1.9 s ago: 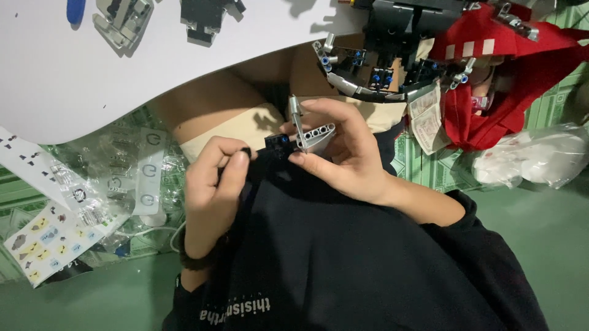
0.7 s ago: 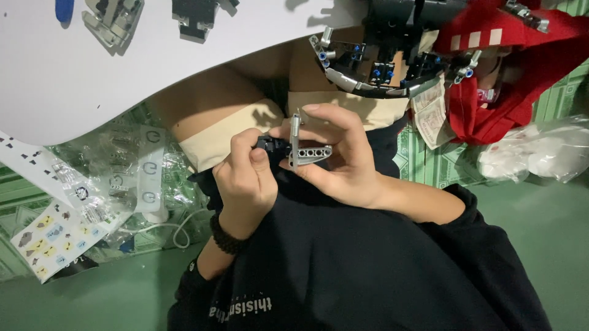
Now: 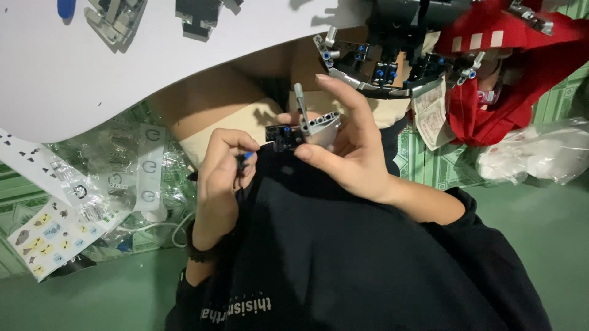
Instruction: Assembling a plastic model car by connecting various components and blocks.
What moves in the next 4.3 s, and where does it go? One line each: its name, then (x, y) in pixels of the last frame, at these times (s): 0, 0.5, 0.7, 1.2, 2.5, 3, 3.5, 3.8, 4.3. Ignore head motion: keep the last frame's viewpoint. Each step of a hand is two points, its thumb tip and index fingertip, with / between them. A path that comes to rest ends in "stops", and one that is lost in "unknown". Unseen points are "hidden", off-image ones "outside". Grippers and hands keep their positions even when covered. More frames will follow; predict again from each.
silver panel assembly with black block base: (306, 130) (307, 129) (306, 128) (309, 139) (309, 145) (307, 149) (307, 150) (307, 148) (303, 142)
small black connector with blue pin: (244, 162) (260, 170) (258, 168) (261, 171) (262, 169) (262, 163) (260, 167) (263, 176) (276, 188)
left hand: (230, 156)/(252, 145) (279, 192)/(254, 152) (265, 175)/(243, 166) (245, 181)/(244, 165) (249, 174)/(251, 163) (249, 172)/(250, 160) (244, 172)/(245, 157) (247, 176)/(258, 162) (268, 200)/(264, 183)
right hand: (297, 151)/(326, 77) (308, 149)/(318, 78) (309, 150)/(314, 79) (299, 176)/(307, 81) (303, 183)/(301, 98) (303, 187)/(304, 90) (300, 185)/(303, 91) (302, 187)/(304, 92) (308, 179)/(310, 100)

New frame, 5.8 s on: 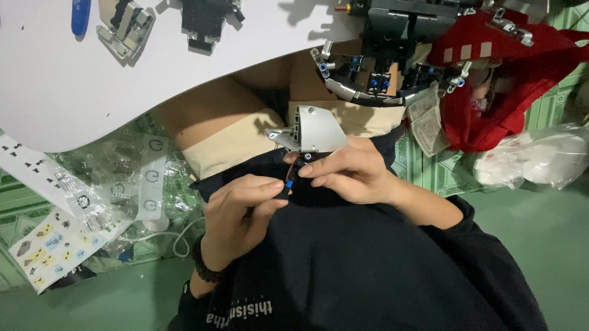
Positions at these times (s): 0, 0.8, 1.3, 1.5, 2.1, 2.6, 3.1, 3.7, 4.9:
silver panel assembly with black block base: (309, 138) (309, 136) (301, 142) (311, 138) (315, 143) (318, 147) (329, 171) (330, 177) (330, 184)
left hand: (284, 195)/(286, 181) (276, 184)/(288, 177) (275, 183)/(280, 177) (278, 188)/(277, 178) (274, 194)/(276, 178) (280, 191)/(279, 178) (294, 206)/(290, 188) (292, 206)/(302, 201) (290, 207)/(306, 197)
right hand: (316, 181)/(303, 175) (306, 174)/(296, 170) (302, 178)/(292, 175) (310, 176)/(293, 173) (301, 190)/(298, 166) (303, 184)/(329, 122) (324, 192)/(394, 130) (314, 196)/(390, 149) (306, 198)/(347, 136)

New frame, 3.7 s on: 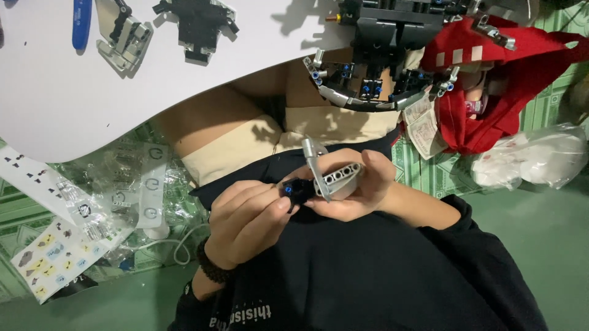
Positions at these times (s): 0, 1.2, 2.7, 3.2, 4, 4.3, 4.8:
silver panel assembly with black block base: (324, 178) (324, 185) (314, 146) (311, 149) (307, 148) (307, 153) (307, 153)
small black connector with blue pin: (289, 193) (289, 191) (281, 163) (276, 170) stops
left hand: (288, 207)/(296, 202) (285, 207)/(300, 197) (284, 178)/(277, 179) (269, 173)/(276, 210) (260, 185)/(271, 185) (270, 186)/(270, 183) (274, 185)/(270, 176)
right hand: (310, 198)/(379, 148) (302, 200)/(338, 138) (298, 165)/(323, 108) (323, 152)/(310, 98) (317, 159)/(312, 108) (300, 187)/(309, 109) (288, 182)/(315, 113)

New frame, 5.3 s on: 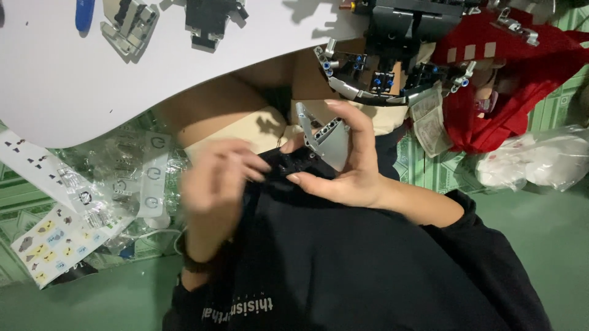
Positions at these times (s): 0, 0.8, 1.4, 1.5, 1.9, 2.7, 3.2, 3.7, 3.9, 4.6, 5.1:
silver panel assembly with black block base: (316, 145) (322, 144) (325, 127) (325, 128) (323, 139) (322, 141) (316, 143) (314, 152) (315, 151) (308, 146) (311, 145)
silver curved panel piece: (130, 29) (167, 132) (248, 166) (251, 171) (265, 189) (272, 193) (256, 176) (259, 181) (259, 181) (272, 193) (289, 191)
left hand: (242, 157)/(257, 149) (160, 125)/(142, 101) (245, 177)/(226, 159) (251, 184)/(229, 167) (256, 193)/(241, 192) (251, 201)/(251, 206) (259, 185)/(240, 138) (270, 183)/(265, 161) (270, 183)/(265, 161) (276, 189)/(274, 189) (292, 190)/(277, 195)
right hand: (295, 175)/(329, 107) (304, 180)/(345, 92) (312, 176)/(343, 75) (312, 175)/(343, 77) (311, 187)/(344, 94) (307, 187)/(340, 104) (302, 179)/(340, 112) (302, 182)/(331, 131) (299, 180)/(337, 131) (306, 186)/(343, 108) (307, 187)/(330, 105)

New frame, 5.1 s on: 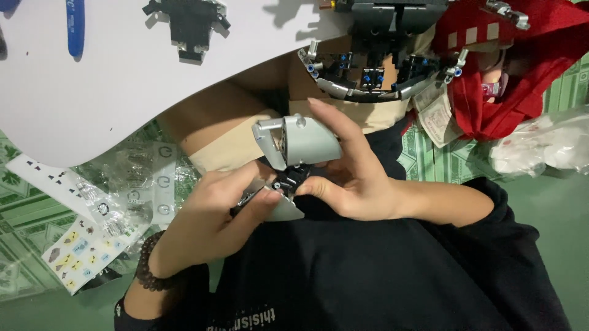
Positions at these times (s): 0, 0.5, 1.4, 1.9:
silver panel assembly with black block base: (300, 147) (294, 147) (282, 153) (279, 153)
left hand: (278, 196)/(266, 201) (278, 193)/(261, 201) (270, 190)/(268, 190) (268, 190)/(264, 194)
right hand: (299, 189)/(315, 106) (296, 187)/(310, 108) (301, 177)/(296, 132) (301, 175)/(290, 139)

